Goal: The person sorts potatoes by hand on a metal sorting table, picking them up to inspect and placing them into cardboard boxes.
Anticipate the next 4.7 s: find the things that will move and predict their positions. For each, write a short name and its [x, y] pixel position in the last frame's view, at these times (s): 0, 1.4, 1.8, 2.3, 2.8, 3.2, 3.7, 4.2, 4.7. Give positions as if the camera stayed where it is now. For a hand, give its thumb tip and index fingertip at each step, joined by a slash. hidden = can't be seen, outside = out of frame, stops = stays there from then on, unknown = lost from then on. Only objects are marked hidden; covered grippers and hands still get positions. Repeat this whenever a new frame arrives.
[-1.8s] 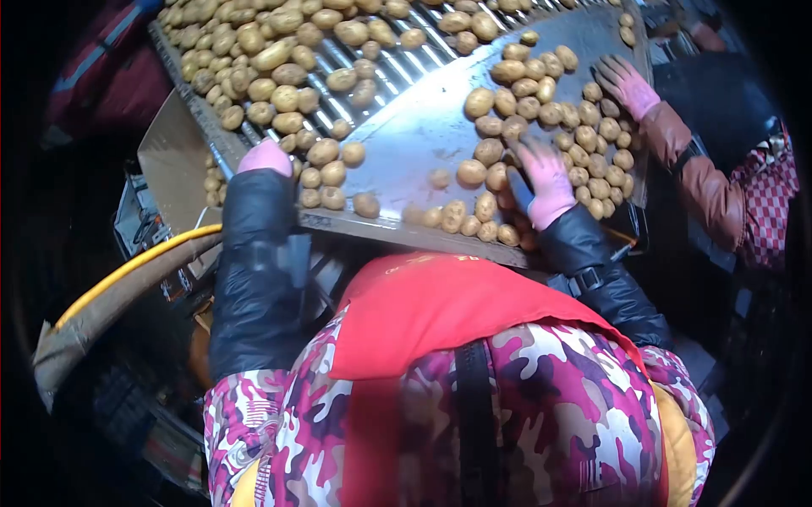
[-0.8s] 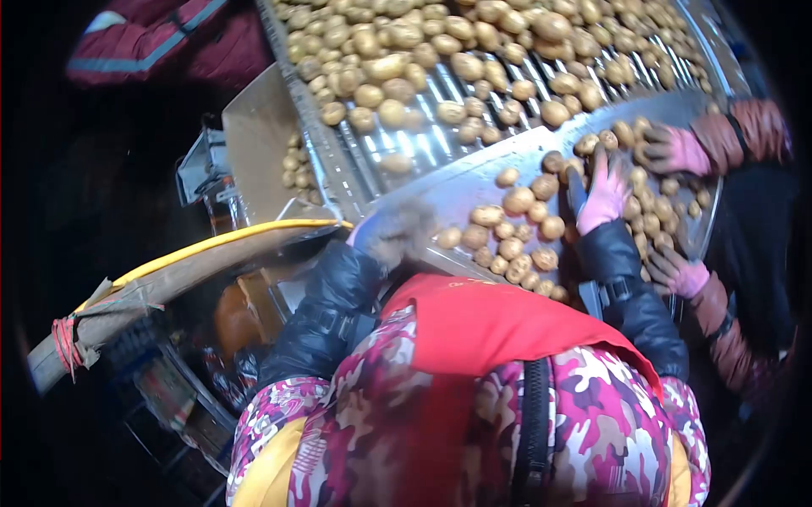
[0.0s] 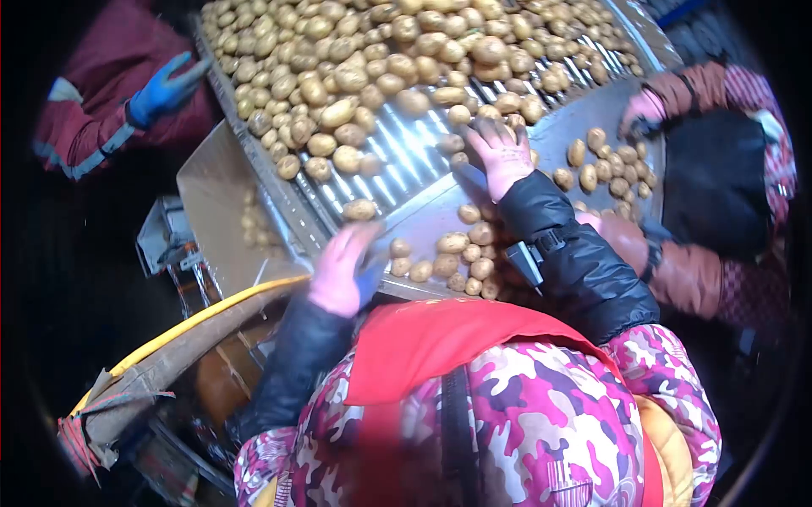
round pinkish potato: hidden hidden hidden hidden hidden hidden hidden [408, 282] [427, 267]
oval yellow potato: hidden hidden hidden hidden hidden hidden hidden [462, 211] [435, 226]
left hand: [382, 257]/[378, 227] [416, 184]/[405, 143] [426, 29]/outside [450, 55]/[438, 35] [431, 214]/[439, 171] [406, 165]/[384, 124] [410, 173]/[389, 145] [404, 249]/[422, 244] [418, 223]/[444, 223]
right hand: [465, 165]/[465, 127] [536, 169]/[546, 143] [450, 41]/[463, 5] [462, 85]/[471, 48] [458, 236]/[462, 181] [509, 272]/[504, 242] [535, 184]/[549, 156] [469, 204]/[454, 215] [520, 129]/[527, 101]

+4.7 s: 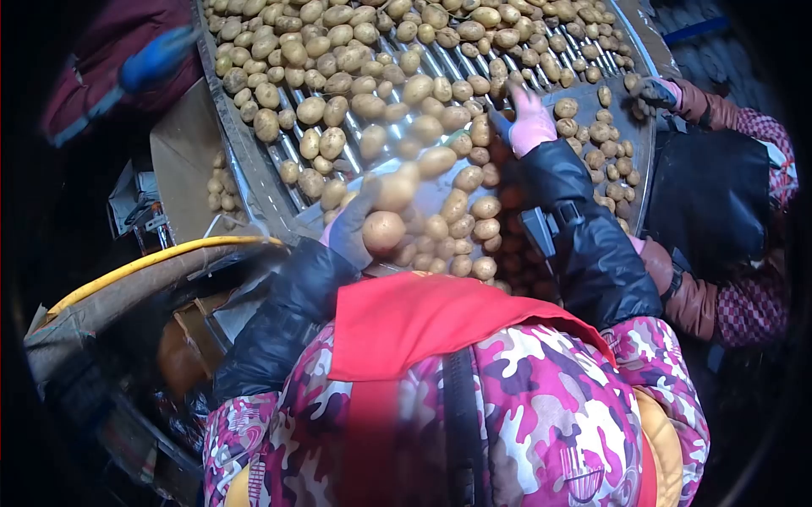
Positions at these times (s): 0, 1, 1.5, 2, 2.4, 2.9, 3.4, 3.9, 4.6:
round pinkish potato: [383, 232] [345, 269] [263, 315] hidden hidden hidden hidden hidden hidden
oval yellow potato: [396, 190] [340, 228] hidden hidden hidden hidden hidden hidden hidden
pale oval potato: hidden [382, 180] [399, 199] [387, 209] [383, 213] [369, 232] [134, 249] hidden hidden
round tan potato: hidden [411, 217] [425, 230] hidden hidden hidden [439, 223] [383, 228] [325, 242]
left hand: [377, 183]/[406, 189] [320, 220]/[366, 226] [239, 302]/[252, 294] [207, 283]/[217, 264] [395, 215]/[382, 196] [353, 221]/[368, 220] [117, 268]/[129, 252] [324, 243]/[352, 225] [333, 219]/[340, 218]
right hand: [499, 105]/[510, 79] [374, 196]/[376, 192] [402, 198]/[400, 213] [376, 219]/[391, 210] [386, 249]/[405, 211] [360, 261]/[373, 226] [427, 178]/[413, 195] [394, 201]/[376, 192] [398, 187]/[385, 161]

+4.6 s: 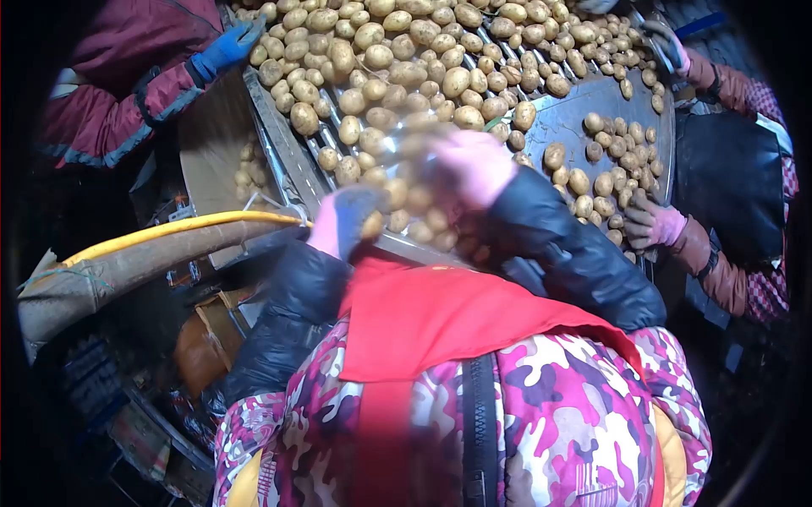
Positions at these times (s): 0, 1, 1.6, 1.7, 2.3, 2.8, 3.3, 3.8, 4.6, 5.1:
round tan potato: [369, 224] [393, 222] [386, 228] [393, 222] [378, 237] [270, 310] hidden hidden hidden hidden
round yellow potato: hidden [398, 192] [388, 196] [396, 189] [377, 196] [258, 280] hidden hidden hidden hidden
speckled tan potato: hidden [441, 188] [418, 209] [424, 204] [407, 218] [288, 288] hidden hidden hidden hidden
small yellow potato: hidden hidden [452, 118] [440, 164] [408, 186] [280, 260] hidden hidden hidden hidden
oval tan potato: hidden hidden hidden hidden [379, 54] [439, 129] hidden hidden hidden hidden
left hand: [378, 199]/[385, 201] [385, 169]/[421, 173] [375, 167]/[408, 166] [388, 160]/[420, 162] [365, 176]/[397, 170] [245, 280]/[267, 260] [265, 257]/[280, 251] [393, 108]/[359, 75] [383, 185]/[372, 152] [385, 184]/[371, 152]
right hand: [443, 170]/[429, 144] [449, 202]/[448, 165] [459, 130]/[455, 101] [446, 178]/[432, 143] [422, 93]/[392, 61] [441, 113]/[458, 137] [397, 205]/[385, 164] [546, 198]/[564, 169] [509, 136]/[522, 104] [524, 100]/[524, 94]

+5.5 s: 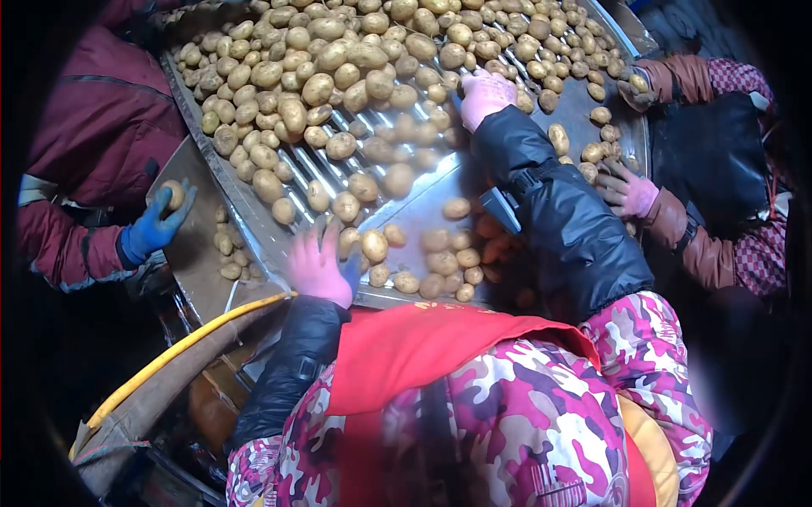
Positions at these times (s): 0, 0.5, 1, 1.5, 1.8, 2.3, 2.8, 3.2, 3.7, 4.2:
elongated yellow potato: hidden hidden hidden hidden [524, 236] [515, 229] [356, 278] [325, 284] [340, 327] hidden
round tan potato: hidden hidden hidden hidden hidden hidden hidden hidden [351, 258] [376, 277]
left hand: [355, 251]/[334, 221] [360, 246]/[342, 218] [394, 227]/[361, 186] [442, 225]/[448, 196] [353, 238]/[333, 209] [447, 278]/[448, 237] [323, 264]/[346, 241] [289, 269]/[318, 249] [324, 295]/[338, 290] [384, 298]/[354, 261]
right hand: [458, 93]/[466, 88] [580, 171]/[569, 172] [564, 355]/[569, 353] [505, 265]/[500, 250] [537, 239]/[529, 214] [509, 240]/[517, 211] [363, 193]/[352, 167] [292, 206]/[269, 195] [361, 272]/[347, 252] [375, 297]/[364, 275]

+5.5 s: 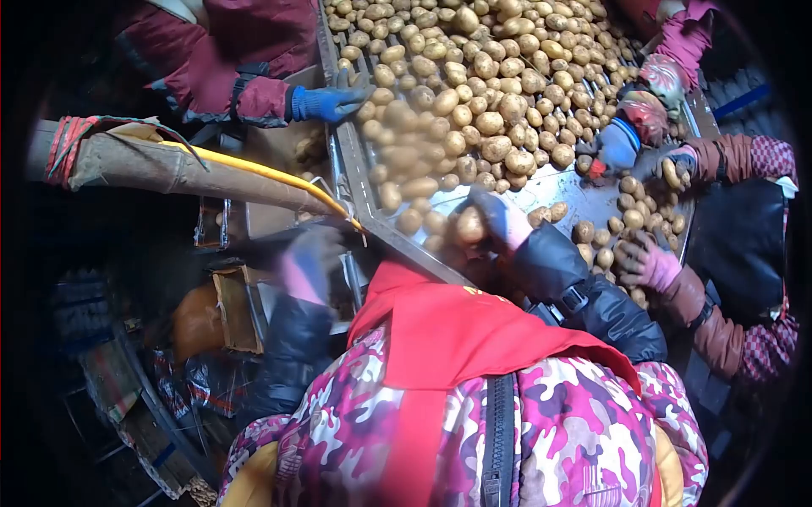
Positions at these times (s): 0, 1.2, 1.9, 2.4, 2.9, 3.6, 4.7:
oval brown potato: [469, 226] [307, 249] hidden hidden hidden hidden hidden
blemished tan potato: hidden hidden [441, 225] [426, 232] [430, 232] hidden [306, 262]
oblong yellow potato: hidden hidden hidden hidden hidden [482, 219] [320, 239]
left hand: [316, 232]/[329, 229] [310, 239]/[316, 233] [430, 191]/[454, 200] [433, 203]/[450, 223] [437, 205]/[451, 211] [477, 198]/[490, 220] [311, 238]/[322, 228]
right hand: [458, 211]/[460, 220] [481, 208]/[481, 191] [451, 203]/[452, 163] [459, 190]/[452, 159] [496, 115]/[511, 92] [472, 226]/[479, 194] [440, 124]/[433, 115]

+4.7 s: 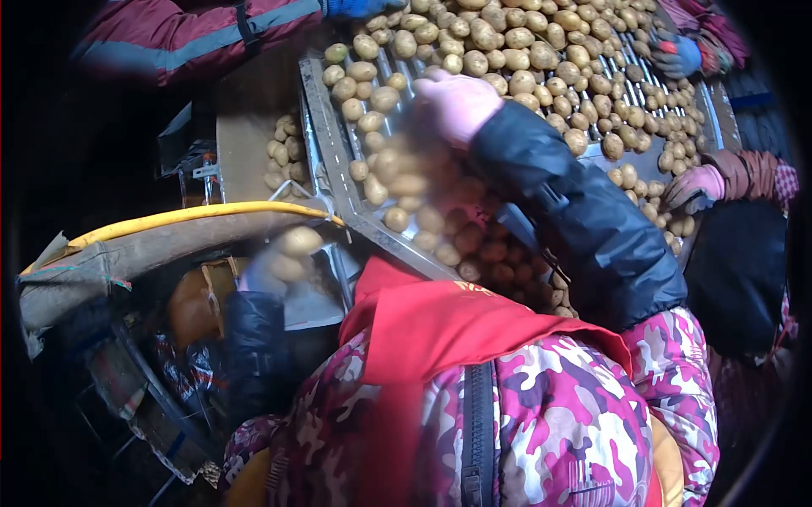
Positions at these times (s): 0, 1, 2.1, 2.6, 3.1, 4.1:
smooth tan potato: hidden [536, 184] [428, 233] [438, 252] [437, 279] [355, 280]
large round potato: hidden hidden hidden [461, 222] [446, 232] [479, 238]
left hand: [290, 243]/[302, 228] [462, 204]/[463, 166] [422, 191]/[437, 192] [425, 195]/[465, 207] [418, 210]/[462, 225] [350, 255]/[366, 250]
right hand: [430, 105]/[422, 95] [546, 162]/[528, 152] [450, 186]/[440, 156] [465, 250]/[439, 193] [433, 259]/[437, 209] [492, 204]/[462, 218]

